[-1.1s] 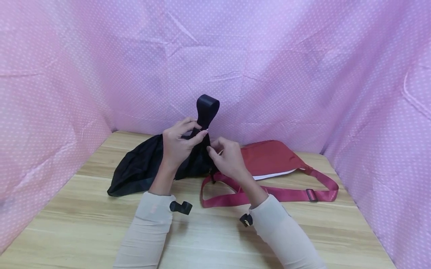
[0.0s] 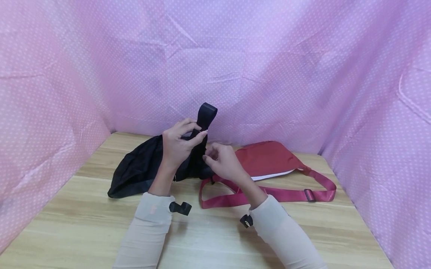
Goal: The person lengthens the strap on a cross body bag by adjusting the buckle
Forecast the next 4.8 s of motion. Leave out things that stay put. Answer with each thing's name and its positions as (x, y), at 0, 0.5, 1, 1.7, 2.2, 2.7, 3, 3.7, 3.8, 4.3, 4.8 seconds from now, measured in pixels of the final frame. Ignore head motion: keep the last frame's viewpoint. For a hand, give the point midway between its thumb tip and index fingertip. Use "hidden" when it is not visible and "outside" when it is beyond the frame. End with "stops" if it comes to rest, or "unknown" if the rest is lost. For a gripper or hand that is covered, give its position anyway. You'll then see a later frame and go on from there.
left hand: (201, 131) (201, 131) (201, 132) (199, 130) (200, 131) (198, 129) (199, 130) (205, 139) (206, 140) (207, 142) (207, 143)
right hand: (203, 156) (203, 156) (206, 145) (203, 159) (203, 146) (203, 157) (203, 157) (214, 139) (214, 139) (211, 140) (211, 141)

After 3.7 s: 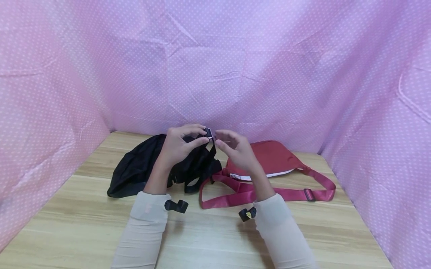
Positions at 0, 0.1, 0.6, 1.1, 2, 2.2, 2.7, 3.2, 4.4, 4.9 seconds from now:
left hand: (205, 138) (206, 138) (207, 141) (207, 141) (203, 150) (203, 153) (203, 151) (200, 147) (208, 141) (209, 143)
right hand: (214, 138) (214, 137) (211, 139) (211, 140) (215, 140) (216, 140) (218, 139) (219, 137) (222, 133) (222, 133)

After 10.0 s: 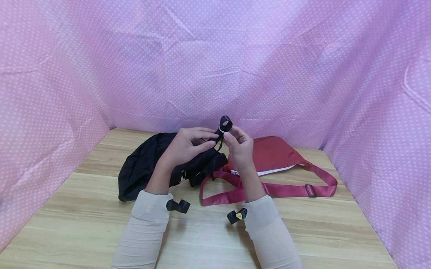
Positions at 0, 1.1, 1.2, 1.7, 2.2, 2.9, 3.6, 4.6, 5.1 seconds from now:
left hand: (213, 141) (213, 138) (212, 136) (216, 139) (215, 141) (210, 139) (206, 137) (204, 137) (202, 134)
right hand: (223, 129) (226, 127) (225, 128) (223, 128) (227, 126) (218, 129) (215, 130) (209, 138) (206, 144)

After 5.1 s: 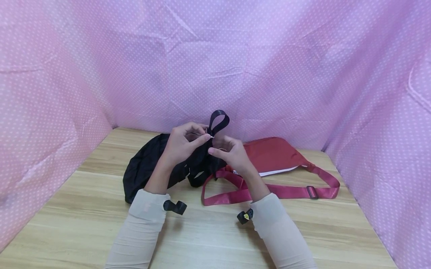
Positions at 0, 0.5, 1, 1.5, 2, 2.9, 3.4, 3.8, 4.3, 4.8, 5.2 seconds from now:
left hand: (204, 136) (204, 133) (203, 133) (202, 133) (202, 132) (202, 133) (202, 133) (202, 133) (198, 128) stops
right hand: (208, 145) (207, 145) (207, 144) (205, 153) (204, 164) (201, 151) (201, 159) (204, 158) (204, 165) (203, 158) (207, 156)

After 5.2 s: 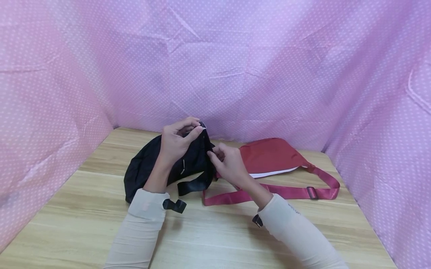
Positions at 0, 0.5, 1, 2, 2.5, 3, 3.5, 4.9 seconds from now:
black cross body bag with strap: (170, 158) (171, 159) (172, 159) (172, 156) (169, 159) (168, 158) (167, 156) (155, 154)
left hand: (198, 126) (199, 129) (191, 127) (162, 167) (166, 206) (169, 219) (138, 180) (93, 181)
right hand: (208, 155) (208, 159) (205, 155) (207, 154) (206, 157) (202, 160) (200, 165) (167, 221)

